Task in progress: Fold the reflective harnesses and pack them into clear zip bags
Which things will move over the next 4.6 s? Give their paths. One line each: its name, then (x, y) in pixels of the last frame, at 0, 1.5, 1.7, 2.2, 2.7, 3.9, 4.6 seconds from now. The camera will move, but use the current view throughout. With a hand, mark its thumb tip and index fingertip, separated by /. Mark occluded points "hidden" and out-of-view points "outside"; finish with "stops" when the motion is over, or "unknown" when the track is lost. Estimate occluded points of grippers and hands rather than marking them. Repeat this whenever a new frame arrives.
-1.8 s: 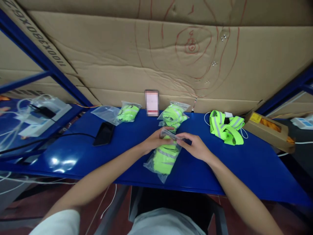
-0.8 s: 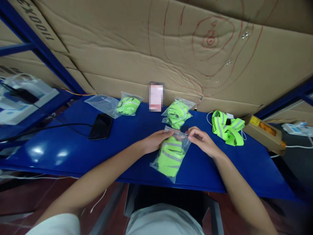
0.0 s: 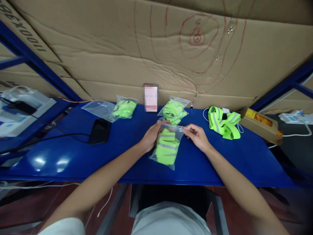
clear zip bag with folded neon harness: (167, 146) (171, 148) (171, 149) (172, 151) (171, 154) (172, 159) (167, 146)
left hand: (163, 120)/(170, 121) (166, 124)/(172, 123) (166, 124)/(172, 124) (172, 132)/(172, 131) (173, 133)/(171, 133) (173, 133)/(174, 138) (164, 120)/(168, 127)
right hand: (183, 130)/(185, 133) (183, 130)/(185, 133) (183, 130)/(186, 134) (183, 133)/(184, 135) (180, 135)/(181, 137) (177, 138)/(178, 139) (185, 133)/(185, 134)

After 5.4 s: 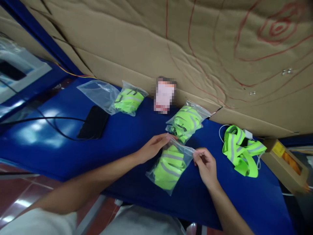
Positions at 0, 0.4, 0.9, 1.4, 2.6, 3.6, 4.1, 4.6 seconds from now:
clear zip bag with folded neon harness: (169, 166) (179, 161) (168, 134) (131, 98) (142, 102) stops
neon reflective harness with black buckle: (242, 151) (242, 151) (242, 151) (242, 151) (234, 149) (203, 162) (200, 161) (208, 162)
left hand: (172, 136)/(178, 139) (175, 167)/(178, 137) (159, 138)/(154, 114) (124, 94)/(118, 82) (181, 161)/(187, 161) (182, 174)/(190, 154) (177, 161)/(177, 163) (190, 173)/(196, 173)
right hand: (194, 153)/(195, 156) (200, 150)/(199, 152) (201, 147)/(196, 143) (192, 151)/(186, 149) (216, 155)/(209, 149) (199, 169)/(191, 159) (220, 145)/(215, 144) (229, 167)/(234, 152)

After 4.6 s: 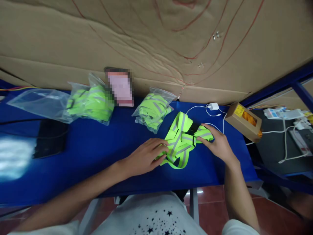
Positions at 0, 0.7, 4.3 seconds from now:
neon reflective harness with black buckle: (182, 140) (176, 147) (145, 149)
left hand: (163, 155)/(167, 153) (181, 133)/(181, 127) (33, 175)/(31, 160)
right hand: (199, 138)/(201, 125) (193, 147)/(194, 135) (240, 146)/(244, 136)

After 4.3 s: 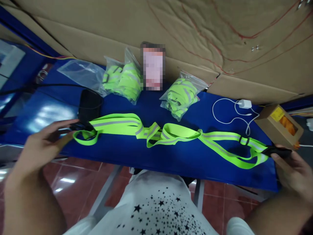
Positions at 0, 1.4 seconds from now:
right hand: (270, 153)/(275, 143) (197, 136)/(199, 120)

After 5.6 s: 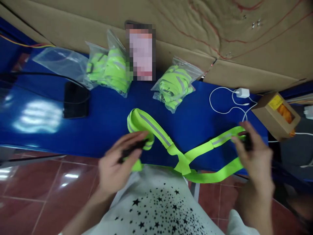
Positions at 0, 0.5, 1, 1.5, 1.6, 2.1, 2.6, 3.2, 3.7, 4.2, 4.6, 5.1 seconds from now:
neon reflective harness with black buckle: (182, 157) (180, 137) (180, 138) (188, 118) (186, 110) (205, 104) (206, 98) (195, 103) (194, 100) (198, 100) (189, 107) (184, 107)
left hand: (142, 155)/(148, 141) (174, 133)/(188, 123) (181, 125)/(195, 114) (181, 79)/(214, 42) (179, 75)/(209, 41) (190, 103)/(218, 42) (193, 98)/(211, 85) (203, 95)/(204, 76) (204, 94)/(206, 81) (207, 106)/(211, 104) (200, 74)/(212, 89) (198, 95)/(203, 90)
right hand: (235, 137)/(245, 123) (196, 140)/(187, 118) (193, 127)/(185, 109) (238, 109)/(214, 58) (219, 101)/(201, 81) (224, 81)/(232, 65) (228, 81)/(231, 58) (211, 81)/(209, 72) (209, 79)/(209, 65) (217, 71)/(225, 55) (210, 90)/(200, 82) (201, 87)/(209, 59)

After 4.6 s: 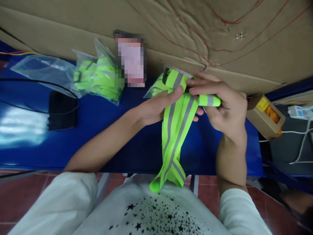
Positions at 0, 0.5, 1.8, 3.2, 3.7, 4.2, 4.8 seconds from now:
neon reflective harness with black buckle: (180, 117) (176, 117) (182, 115) (179, 119) (181, 127) (159, 151) (162, 182)
left hand: (188, 87)/(202, 98) (189, 104)/(194, 99) (196, 115)/(201, 110) (184, 101)/(193, 102) (188, 128)/(182, 94) (161, 146)/(146, 125) (140, 183)/(177, 169)
right hand: (200, 100)/(189, 94) (191, 97)/(197, 71) (201, 108)/(196, 73) (192, 121)/(181, 100) (185, 141)/(176, 130) (160, 162)/(157, 153) (163, 170)/(159, 160)

